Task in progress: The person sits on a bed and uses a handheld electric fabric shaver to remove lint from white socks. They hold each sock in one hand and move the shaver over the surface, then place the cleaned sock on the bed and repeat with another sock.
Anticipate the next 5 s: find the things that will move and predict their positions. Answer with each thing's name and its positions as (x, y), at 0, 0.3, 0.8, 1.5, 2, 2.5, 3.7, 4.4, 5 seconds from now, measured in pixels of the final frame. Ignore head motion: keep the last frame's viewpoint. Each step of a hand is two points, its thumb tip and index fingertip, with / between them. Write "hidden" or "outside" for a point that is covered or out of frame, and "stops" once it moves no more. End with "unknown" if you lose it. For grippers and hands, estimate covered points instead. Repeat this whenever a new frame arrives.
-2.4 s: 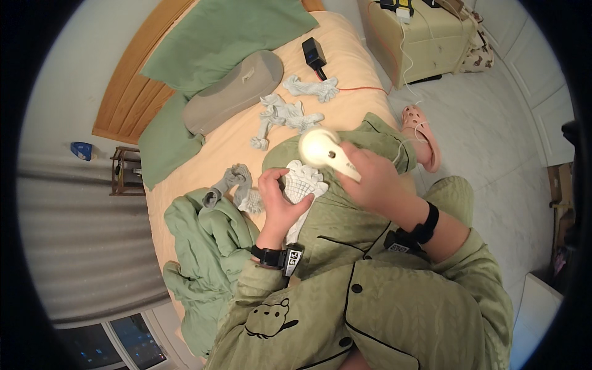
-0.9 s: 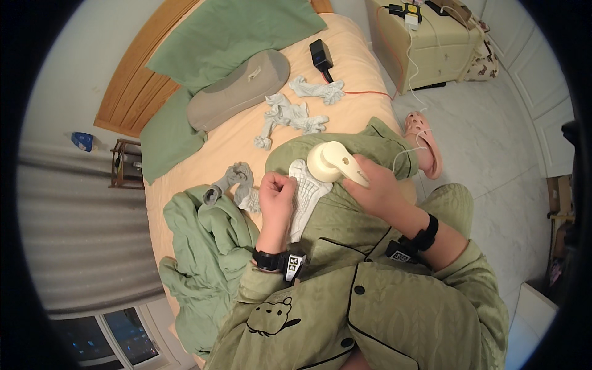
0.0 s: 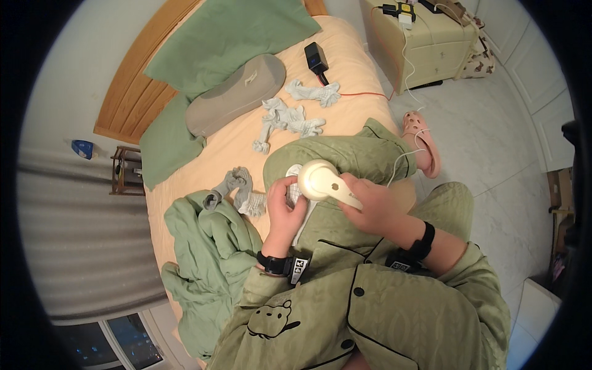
cream electric fabric shaver: (327, 183) (333, 172) (328, 175) (329, 172) (323, 183) (326, 190) (325, 190) (327, 187) (344, 158)
left hand: (303, 195)/(296, 180) (313, 198)/(294, 176) (315, 203)/(295, 174) (315, 212)/(295, 173) (316, 213)/(295, 174) (316, 217)/(294, 174) (317, 216)/(294, 174) (317, 215)/(295, 173) (311, 201)/(285, 169)
right hand: (344, 202)/(345, 173) (349, 198)/(351, 167) (344, 204)/(342, 173) (345, 191)/(346, 162) (338, 209)/(335, 179) (343, 209)/(337, 180) (343, 218)/(337, 194) (340, 217)/(334, 202) (349, 178)/(348, 169)

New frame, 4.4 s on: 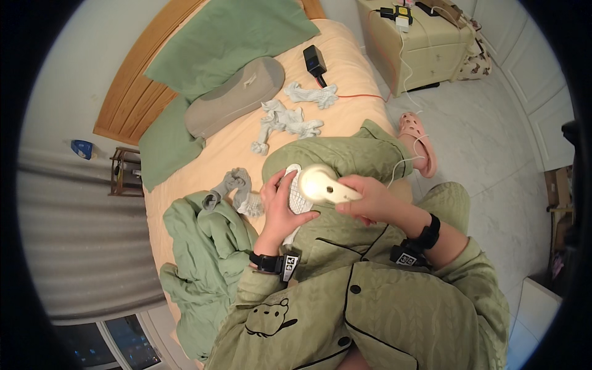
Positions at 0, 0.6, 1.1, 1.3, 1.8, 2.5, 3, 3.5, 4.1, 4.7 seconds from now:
cream electric fabric shaver: (325, 186) (341, 157) (348, 162) (348, 167) (344, 184) (334, 191) (346, 188) (331, 189) (315, 187) (335, 236)
white toe sock: (298, 198) (302, 191) (301, 200) (300, 204) (298, 208) (297, 215) (297, 205) (295, 204) (295, 208) (247, 195)
left hand: (316, 214)/(294, 173) (309, 200)/(284, 169) (297, 180)/(296, 170) (292, 186)/(294, 175) (289, 193)/(289, 178) (291, 203)/(287, 181) (283, 193)/(284, 178) (275, 186)/(286, 174) (263, 177)/(278, 172) (210, 185)/(222, 175)
right hand: (338, 215)/(332, 200) (347, 177)/(345, 168) (365, 190)/(359, 172) (369, 194)/(360, 176) (375, 210)/(359, 191) (367, 223)/(351, 200) (376, 225)/(363, 196) (362, 219)/(350, 196) (336, 211)/(328, 196) (359, 249)/(350, 235)

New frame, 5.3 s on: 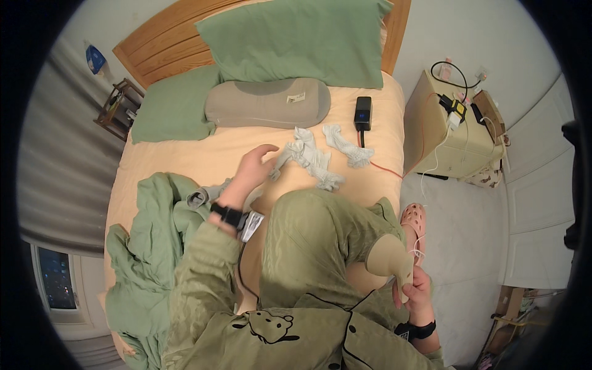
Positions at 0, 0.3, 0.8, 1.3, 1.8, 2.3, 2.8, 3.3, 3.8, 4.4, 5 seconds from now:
cream electric fabric shaver: (392, 260) (396, 252) (400, 224) (372, 236) (343, 240) (346, 235) (370, 229) (382, 219) (377, 239) (395, 241) (401, 243)
white toe sock: (294, 152) (296, 150) (294, 183) (328, 249) (306, 262) (305, 263) (312, 270) (326, 268) (350, 232) (403, 198) (385, 187)
left hand: (272, 161)/(271, 149) (280, 162)/(278, 156) (283, 187)/(279, 184) (323, 276)/(310, 265) (300, 267)/(307, 255) (288, 263)/(291, 248) (270, 254)/(283, 245) (293, 264)/(306, 258) (332, 270)/(353, 245) (389, 215)/(399, 211) (392, 200)/(403, 191)
right hand: (407, 287)/(396, 270) (410, 280)/(398, 264) (376, 269)/(386, 244) (335, 287)/(352, 258) (345, 281)/(355, 263) (328, 270)/(342, 252) (342, 269)/(360, 242) (357, 255)/(375, 233) (350, 271)/(368, 256) (379, 263)/(393, 255) (377, 258)/(383, 245)

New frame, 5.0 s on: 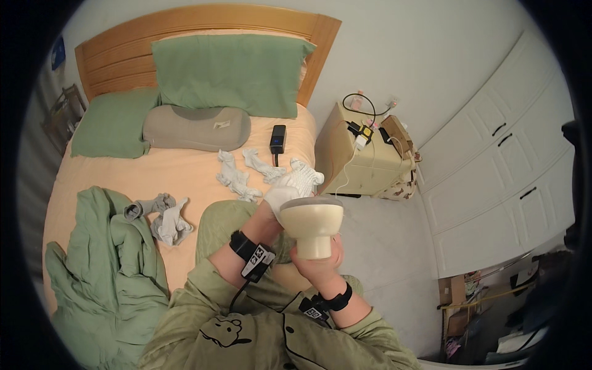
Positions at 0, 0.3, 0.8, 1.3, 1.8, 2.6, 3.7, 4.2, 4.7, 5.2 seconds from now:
cream electric fabric shaver: (313, 224) (316, 210) (342, 194) (350, 196) (327, 195) (319, 199) (392, 186) (394, 186) (380, 191) (375, 197)
white toe sock: (294, 183) (295, 186) (295, 188) (300, 192) (293, 207) (288, 206) (321, 214) (319, 217) (319, 221) (308, 206)
left hand: (301, 193)/(310, 187) (310, 198)/(319, 191) (311, 185)/(320, 165) (315, 191)/(319, 173) (321, 202)/(325, 183) (320, 208)/(324, 190) (327, 213)/(339, 214) (330, 218)/(342, 213) (325, 220)/(335, 216) (302, 192)/(318, 194)
right hand: (295, 240)/(298, 226) (296, 235)/(301, 218) (307, 229)/(321, 213) (314, 220)/(325, 221) (320, 222)/(327, 214) (318, 229)/(321, 225) (364, 204)/(378, 203) (368, 203)/(380, 204) (361, 207)/(371, 206) (370, 223)/(370, 223)

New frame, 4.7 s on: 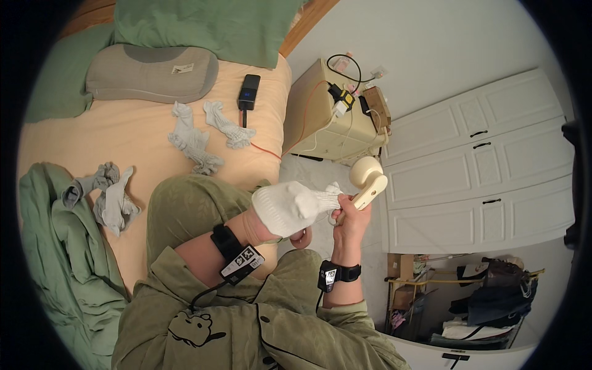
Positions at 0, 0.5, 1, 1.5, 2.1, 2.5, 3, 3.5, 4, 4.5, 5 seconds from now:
cream electric fabric shaver: (368, 180) (369, 193) (327, 196) (334, 191) (329, 190) (345, 183) (322, 192) (332, 188) (345, 178) (337, 181) (315, 166)
white toe sock: (295, 205) (288, 193) (287, 184) (292, 185) (292, 189) (303, 190) (290, 186) (284, 168) (303, 185) (298, 180) (285, 170)
left hand: (306, 210)/(315, 203) (281, 173)/(302, 179) (290, 172)/(317, 171) (289, 173)/(316, 171) (268, 151)/(318, 172) (270, 152)/(320, 175) (277, 158)/(318, 177) (289, 172)/(313, 191) (267, 148)/(320, 169) (265, 146)/(318, 165) (299, 197)/(318, 186)
right hand: (344, 195)/(355, 193) (361, 224)/(358, 220) (330, 234)/(329, 220) (341, 221)/(339, 211) (339, 218)/(333, 212) (343, 217)/(335, 212) (337, 216)/(329, 213) (339, 213)/(331, 210) (349, 208)/(341, 205) (340, 207)/(339, 206) (299, 202)/(310, 192)

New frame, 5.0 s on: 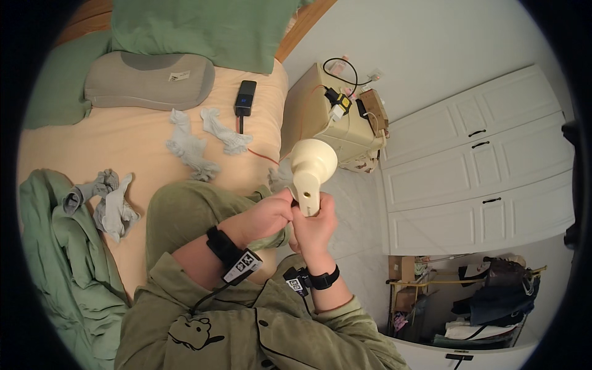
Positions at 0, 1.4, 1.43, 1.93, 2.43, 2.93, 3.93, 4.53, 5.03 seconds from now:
cream electric fabric shaver: (312, 170) (286, 223) (289, 223) (336, 197) (346, 189) (327, 193) (368, 188) (326, 195) (345, 188)
white toe sock: (281, 176) (281, 171) (282, 171) (281, 185) (279, 193) (270, 197) (284, 194) (267, 196) (274, 199)
left hand: (296, 202)/(315, 191) (296, 192)/(308, 174) (298, 191)/(311, 173) (297, 194)/(314, 174) (304, 198)/(321, 184) (303, 209)/(322, 199) (303, 213)/(322, 186) (294, 208)/(313, 200) (302, 223)/(308, 225)
right hand: (296, 207)/(307, 197) (291, 260)/(300, 233) (295, 261)/(304, 234) (333, 229)/(351, 209) (337, 224)/(363, 199) (330, 227)/(357, 199) (370, 221)/(388, 198) (329, 231)/(358, 202) (339, 224)/(367, 195)

